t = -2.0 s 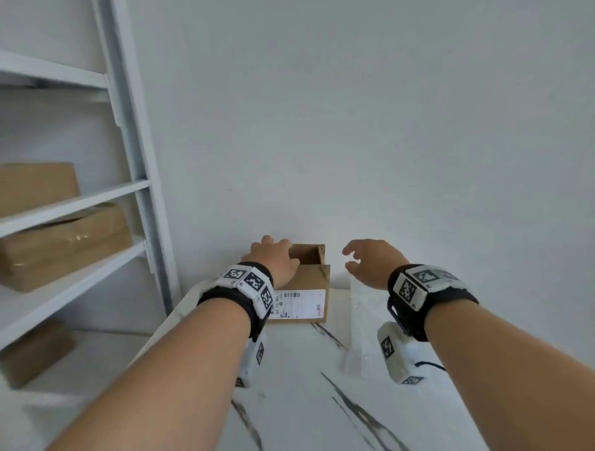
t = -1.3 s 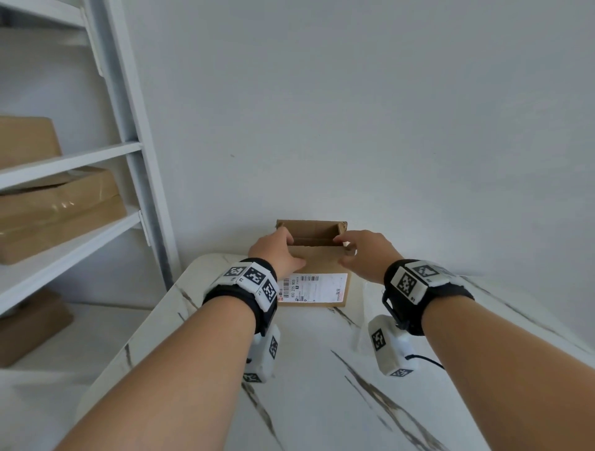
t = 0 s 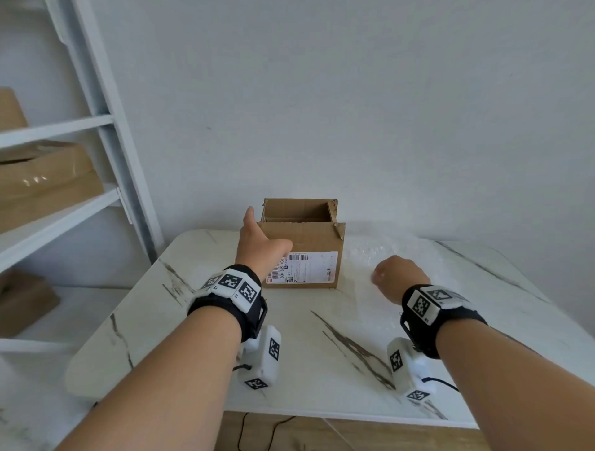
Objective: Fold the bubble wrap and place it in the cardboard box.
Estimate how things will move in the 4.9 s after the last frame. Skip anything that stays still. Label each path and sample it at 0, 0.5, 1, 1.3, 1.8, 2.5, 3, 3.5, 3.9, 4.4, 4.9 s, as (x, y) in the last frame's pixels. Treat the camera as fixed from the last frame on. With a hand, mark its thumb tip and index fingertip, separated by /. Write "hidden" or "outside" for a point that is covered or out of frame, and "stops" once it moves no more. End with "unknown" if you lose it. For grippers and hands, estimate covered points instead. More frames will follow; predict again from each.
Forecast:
clear bubble wrap sheet: (377, 270) (389, 191) (383, 263) (381, 220) (351, 199) (323, 192) (325, 182) (327, 169) (328, 204) (329, 180) (312, 175)
left hand: (283, 249)/(253, 204) (316, 168)/(317, 155) (341, 212)/(341, 208) (343, 205)/(345, 212) (328, 181)/(318, 131) (281, 182)/(284, 151) (315, 170)/(304, 174) (303, 161)/(300, 165) (299, 169)/(300, 176) (310, 168)/(297, 173) (304, 169)/(296, 172)
right hand: (383, 276)/(378, 285) (438, 158)/(424, 159) (401, 246)/(401, 250) (413, 201)/(402, 211) (374, 174)/(362, 192) (369, 190)/(363, 158) (347, 140)/(360, 127) (358, 169)/(343, 161) (372, 169)/(350, 178) (348, 179)/(353, 177) (305, 188)/(329, 185)

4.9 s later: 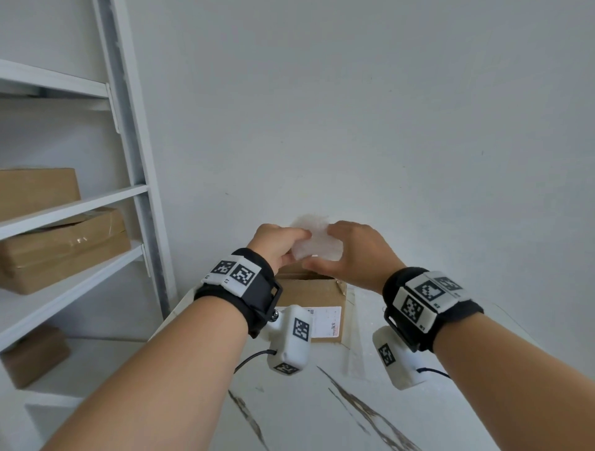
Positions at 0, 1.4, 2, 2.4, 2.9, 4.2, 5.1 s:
small cardboard box with label: (314, 299) (307, 310) (301, 320) (303, 320) (303, 322) (312, 315) (307, 315)
clear bubble wrap sheet: (316, 239) (341, 286) (326, 292) (298, 306) (323, 292) (325, 294) (329, 313)
left hand: (310, 235)/(303, 236) (278, 307)/(293, 263) (267, 300)/(278, 280) (270, 298)/(282, 281) (262, 306)/(273, 308) (281, 295)/(282, 286) (280, 298)/(283, 296)
right hand: (310, 253)/(331, 249) (350, 286)/(362, 285) (338, 299)/(343, 292) (315, 309)/(322, 307) (338, 299)/(337, 291) (342, 292)/(339, 287) (328, 303)/(336, 308)

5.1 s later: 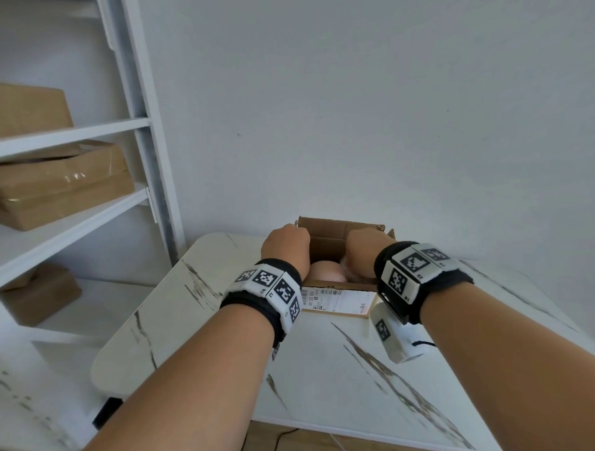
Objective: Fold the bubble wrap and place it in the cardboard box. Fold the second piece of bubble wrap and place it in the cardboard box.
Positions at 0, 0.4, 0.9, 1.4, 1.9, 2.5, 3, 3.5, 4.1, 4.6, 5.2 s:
small cardboard box with label: (335, 270) (336, 269) (336, 269) (332, 268) (336, 271) (367, 271) (361, 270) (356, 268) (352, 287) stops
clear bubble wrap sheet: (350, 271) (348, 270) (346, 270) (344, 269) (348, 258) hidden hidden hidden hidden hidden hidden
clear bubble wrap sheet: (392, 330) (392, 330) (392, 330) (392, 330) (392, 330) (392, 330) (392, 330) (452, 316) (484, 189) (421, 248) (429, 215)
left hand: (297, 251)/(299, 249) (295, 248)/(297, 251) (294, 245)/(297, 246) (293, 244)/(295, 248) (291, 240)/(299, 237) (336, 216)/(342, 217) (379, 226)/(373, 235) (375, 226)/(372, 232) (383, 153)/(375, 158) (332, 217)/(349, 173) (330, 188)/(318, 176)
right hand: (349, 260)/(358, 265) (348, 268)/(358, 280) (350, 273)/(350, 273) (348, 272)/(358, 275) (361, 242)/(353, 247) (407, 228)/(389, 233) (408, 315)/(408, 290) (414, 296)/(412, 305) (435, 183)/(418, 193) (405, 215)/(396, 192) (422, 200)/(417, 181)

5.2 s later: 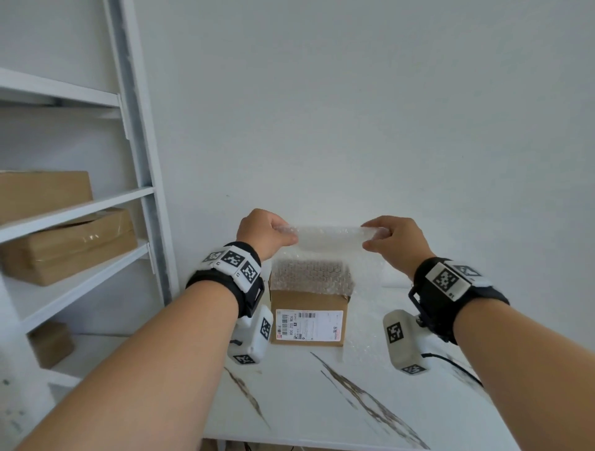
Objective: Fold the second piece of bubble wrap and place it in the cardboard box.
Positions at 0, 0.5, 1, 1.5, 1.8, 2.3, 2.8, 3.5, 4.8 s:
clear bubble wrap sheet: (327, 253) (317, 229) (316, 223) (319, 254) (322, 260) (317, 252) (321, 229) (318, 241) (325, 263)
left hand: (297, 236)/(288, 227) (308, 229)/(303, 228) (304, 230)/(300, 228) (284, 239)/(295, 239) (308, 258)/(297, 235) (302, 240)/(310, 226) (305, 227)/(299, 231) (319, 241)/(324, 238) (281, 300)/(292, 275)
right hand: (367, 241)/(362, 228) (342, 203)/(359, 180) (337, 227)/(330, 224) (353, 241)/(339, 243) (337, 248)/(335, 238) (335, 254)/(325, 235) (339, 233)/(343, 220) (319, 238)/(311, 231) (330, 260)/(344, 261)

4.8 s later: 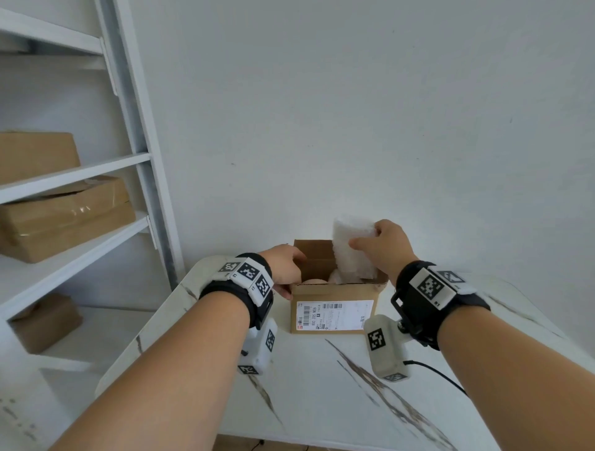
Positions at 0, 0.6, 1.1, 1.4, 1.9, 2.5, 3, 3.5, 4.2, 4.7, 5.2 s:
small cardboard box with label: (333, 292) (347, 278) (343, 269) (343, 266) (336, 285) (343, 282) (340, 281) (343, 281) stops
clear bubble wrap sheet: (338, 277) (338, 277) (338, 277) (338, 277) (338, 277) (338, 277) (338, 277) (338, 277) (351, 280) (359, 286) hidden
clear bubble wrap sheet: (353, 247) (323, 268) (318, 268) (314, 264) (323, 274) (321, 275) (324, 283) (321, 281) (318, 277) stops
left hand: (294, 283)/(305, 255) (307, 284)/(308, 262) (298, 275)/(311, 250) (299, 277)/(313, 251) (298, 276)/(316, 251) (304, 283)/(315, 252) (303, 281)/(314, 250) (309, 274)/(313, 249) (306, 276)/(313, 249) (313, 270)/(313, 247) (315, 267)/(312, 246)
right hand: (351, 239)/(367, 241) (320, 265)/(335, 256) (318, 269)/(320, 274) (318, 267)/(324, 281) (325, 263)/(332, 266) (333, 284)/(323, 288) (338, 274)/(319, 280) (348, 270)/(338, 281) (372, 282)/(374, 289) (361, 277)/(369, 274) (364, 279)/(366, 283)

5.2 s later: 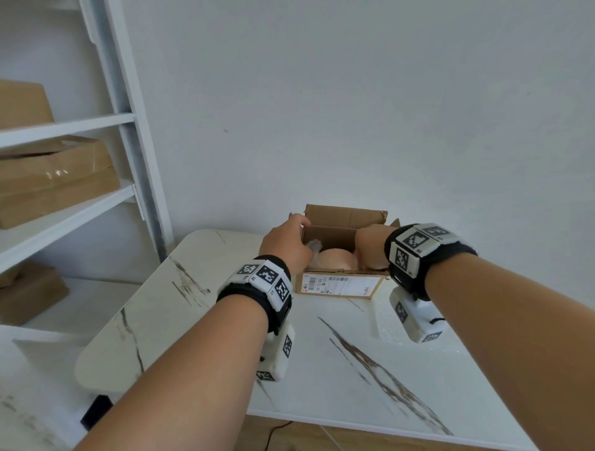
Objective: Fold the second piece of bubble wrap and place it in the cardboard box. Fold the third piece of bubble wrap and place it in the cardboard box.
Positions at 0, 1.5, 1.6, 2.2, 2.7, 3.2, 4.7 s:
clear bubble wrap sheet: (404, 333) (404, 333) (404, 333) (435, 227) (439, 178) (369, 178) (355, 182)
left hand: (310, 243)/(309, 221) (294, 222)/(300, 202) (295, 221)/(300, 202) (308, 203)/(298, 191) (324, 186)/(315, 168) (315, 189)/(289, 131) (307, 194)/(318, 192)
right hand: (361, 257)/(363, 262) (373, 310)/(388, 282) (382, 303)/(393, 289) (456, 245)/(449, 229) (420, 157)/(409, 162) (414, 162)/(412, 144) (375, 195)/(358, 179)

